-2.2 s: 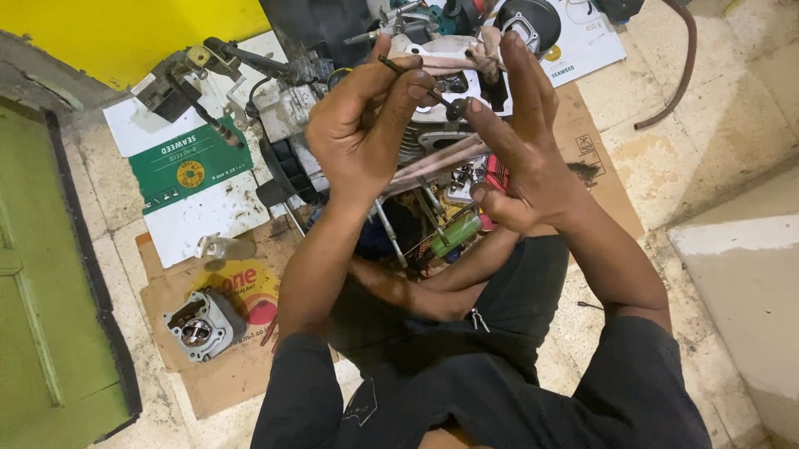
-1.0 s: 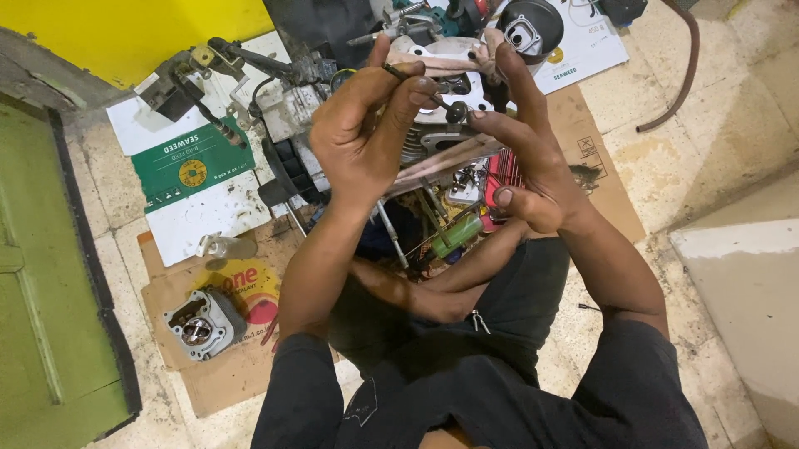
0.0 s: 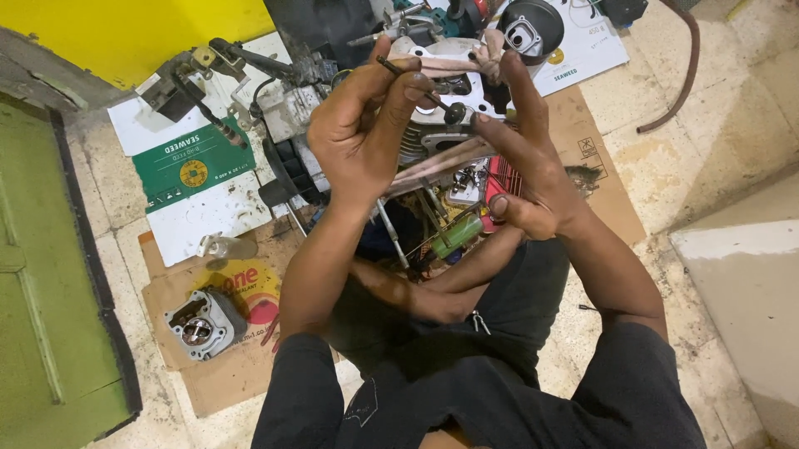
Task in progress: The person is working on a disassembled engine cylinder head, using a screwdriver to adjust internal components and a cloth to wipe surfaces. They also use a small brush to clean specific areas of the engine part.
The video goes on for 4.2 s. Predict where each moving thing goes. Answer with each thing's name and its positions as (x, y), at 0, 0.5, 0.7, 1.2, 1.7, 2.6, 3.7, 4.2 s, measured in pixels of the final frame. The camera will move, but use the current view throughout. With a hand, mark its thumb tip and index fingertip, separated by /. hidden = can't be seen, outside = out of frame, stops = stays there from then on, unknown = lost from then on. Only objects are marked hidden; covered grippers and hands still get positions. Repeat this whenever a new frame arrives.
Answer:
left hand: (412, 92)/(412, 71) (421, 93)/(416, 87) (421, 91)/(418, 85) (424, 89)/(418, 81) (421, 86)/(416, 83) (422, 88)/(412, 85) (422, 83)/(410, 84) (428, 86)/(414, 94)
right hand: (496, 204)/(474, 125) (486, 207)/(474, 120) (480, 201)/(471, 122) (484, 199)/(480, 110) (470, 201)/(471, 119) (464, 201)/(470, 119) (474, 211)/(478, 121) (463, 204)/(472, 113)

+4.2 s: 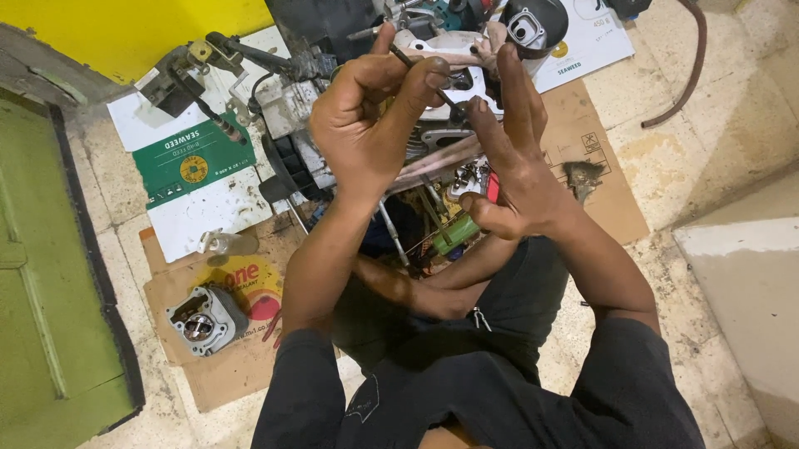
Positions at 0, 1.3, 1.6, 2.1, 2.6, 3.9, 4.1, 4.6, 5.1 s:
dark metal engine valve: (429, 82) (426, 85) (436, 89) (441, 90) (435, 90) (426, 90) (426, 90) (414, 83) (362, 121)
left hand: (428, 82)/(413, 90) (426, 78)/(407, 93) (437, 85)/(415, 100) (438, 87)/(417, 103) (426, 82)/(412, 94) (425, 80)/(400, 107) (426, 79)/(402, 108) (411, 70)/(389, 104) (368, 114)/(351, 137)
right hand: (464, 202)/(473, 109) (503, 199)/(503, 96) (579, 193)/(528, 79) (540, 202)/(496, 112) (511, 203)/(499, 108) (519, 192)/(476, 118) (491, 197)/(484, 109) (474, 156)/(486, 85) (515, 49)/(497, 42)

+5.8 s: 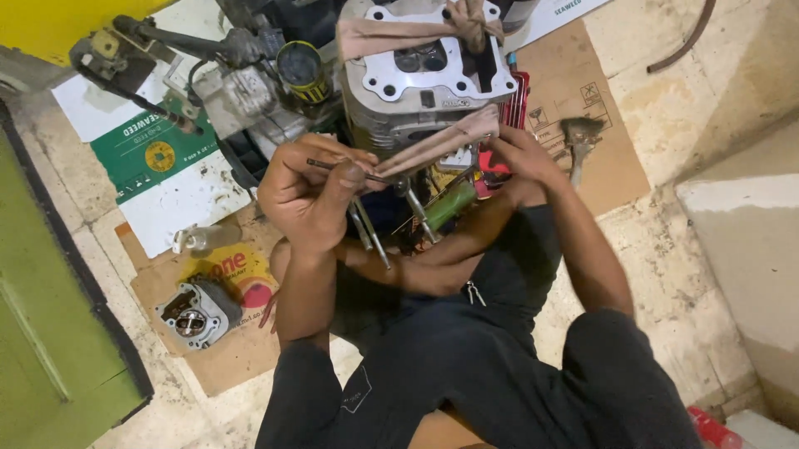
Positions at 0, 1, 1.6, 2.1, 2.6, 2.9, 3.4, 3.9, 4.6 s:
dark metal engine valve: (355, 173) (364, 180) (385, 177) (373, 170) (393, 174) (386, 176) (381, 176) (372, 163) (382, 129)
screwdriver with amber handle and red shaft: hidden hidden hidden hidden hidden hidden hidden (473, 168) outside
left hand: (351, 164)/(341, 174) (365, 165)/(342, 191) (373, 157)/(356, 184) (354, 152)/(336, 176) (387, 161)/(357, 174) (378, 164)/(352, 177) (373, 162)/(346, 177) (370, 148)/(355, 165) (367, 126)/(356, 117)
right hand: (493, 142)/(485, 140) (448, 241)/(434, 191) (497, 282)/(439, 177) (511, 230)/(480, 208) (446, 193)/(442, 175) (444, 187)/(441, 179) (449, 185)/(446, 163) (481, 148)/(485, 137) outside

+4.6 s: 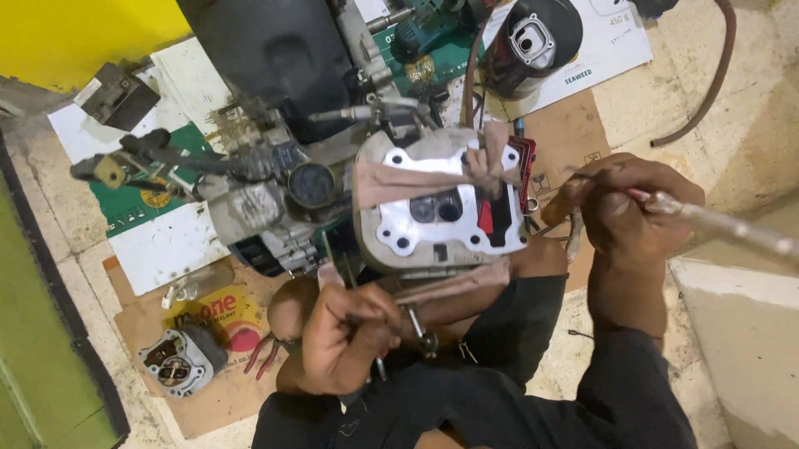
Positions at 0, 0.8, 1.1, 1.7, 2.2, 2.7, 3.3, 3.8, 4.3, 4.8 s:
dark metal engine valve: (397, 329) (387, 316) (389, 313) (390, 318) (389, 315) (392, 312) (392, 305) stops
screwdriver with amber handle and red shaft: (680, 212) (521, 130) (496, 129) (477, 118) (515, 102) (514, 120) (552, 199) (544, 201) stops
left hand: (381, 320)/(371, 319) (377, 318)/(363, 307) (376, 314)/(363, 305) (378, 317)/(364, 310) (381, 314)/(366, 308) (381, 312)/(366, 305) (379, 302)/(367, 299) stops
right hand: (603, 204)/(594, 180) (483, 177)/(478, 156) (463, 170)/(459, 167) (450, 172)/(448, 168) (506, 123)/(478, 137) (505, 145)/(488, 137) (544, 211)/(532, 196) (530, 212)/(516, 198) (541, 213)/(521, 206) (535, 216)/(518, 206)

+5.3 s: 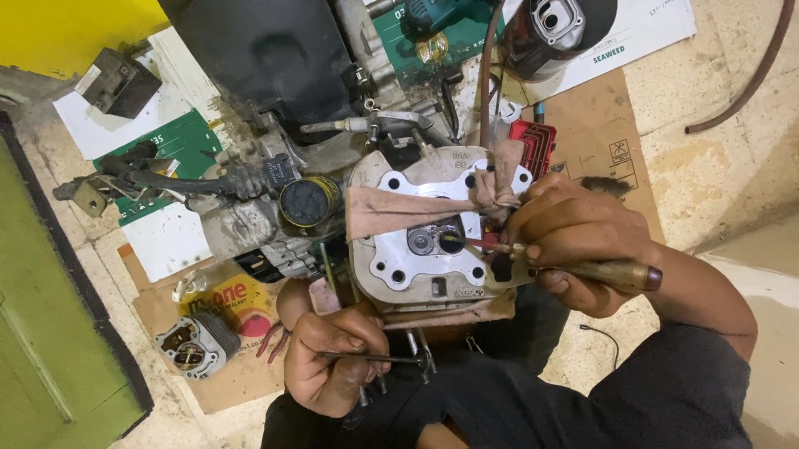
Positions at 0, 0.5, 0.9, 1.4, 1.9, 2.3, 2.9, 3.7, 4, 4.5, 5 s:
dark metal engine valve: (377, 358) (377, 351) (412, 347) (410, 349) (401, 347) (405, 346) (404, 340) (405, 341) (402, 343) (405, 336) (405, 351)
screwdriver with amber handle and red shaft: (557, 262) (571, 277) (549, 364) (531, 357) (521, 349) (516, 370) (512, 361) (511, 370) (532, 339) (552, 308) hidden
left hand: (356, 358)/(350, 347) (362, 353)/(352, 346) (401, 353)/(381, 345) (394, 358)/(373, 349) (382, 352)/(363, 347) (401, 343)/(375, 351) (415, 341)/(384, 345) (408, 343)/(392, 335) (400, 343)/(384, 337) (398, 354)/(370, 354) (403, 376)/(379, 380)
right hand: (547, 274)/(531, 263) (571, 289)/(571, 270) (546, 370)/(574, 374) (515, 349)/(539, 372) (502, 345)/(524, 369) (501, 378)/(512, 386) (498, 374)/(508, 378) (502, 374)/(499, 400) (519, 344)/(536, 360) (547, 320)/(561, 305) (471, 263)/(472, 253)

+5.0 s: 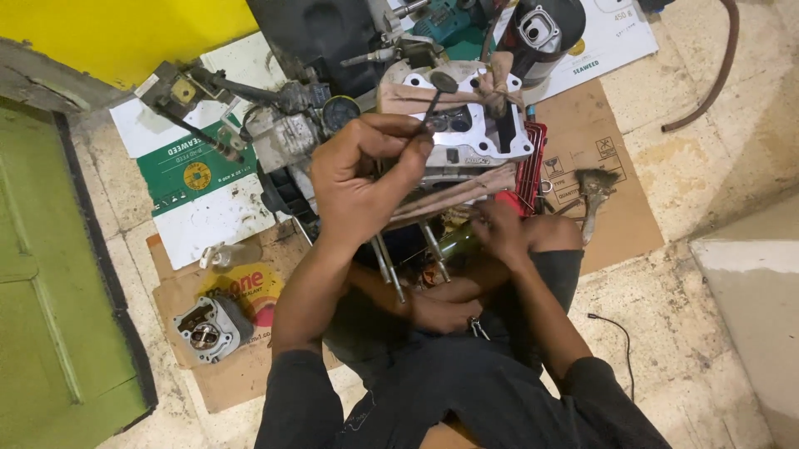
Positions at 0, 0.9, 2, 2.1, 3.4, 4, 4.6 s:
dark metal engine valve: (427, 117) (475, 92) (470, 89) (470, 89) (465, 91) (456, 118) (456, 118)
left hand: (426, 143)/(407, 150) (435, 125)/(409, 84) (416, 125)/(398, 86) (416, 125)/(398, 86) (421, 128)/(402, 84) (423, 130)/(401, 84) (418, 135)/(400, 87)
right hand: (476, 218)/(477, 206) (488, 75)/(488, 75) (461, 98)/(468, 91) (460, 98)/(468, 91) (457, 113)/(461, 110) (467, 153)/(464, 85) (477, 153)/(463, 106)

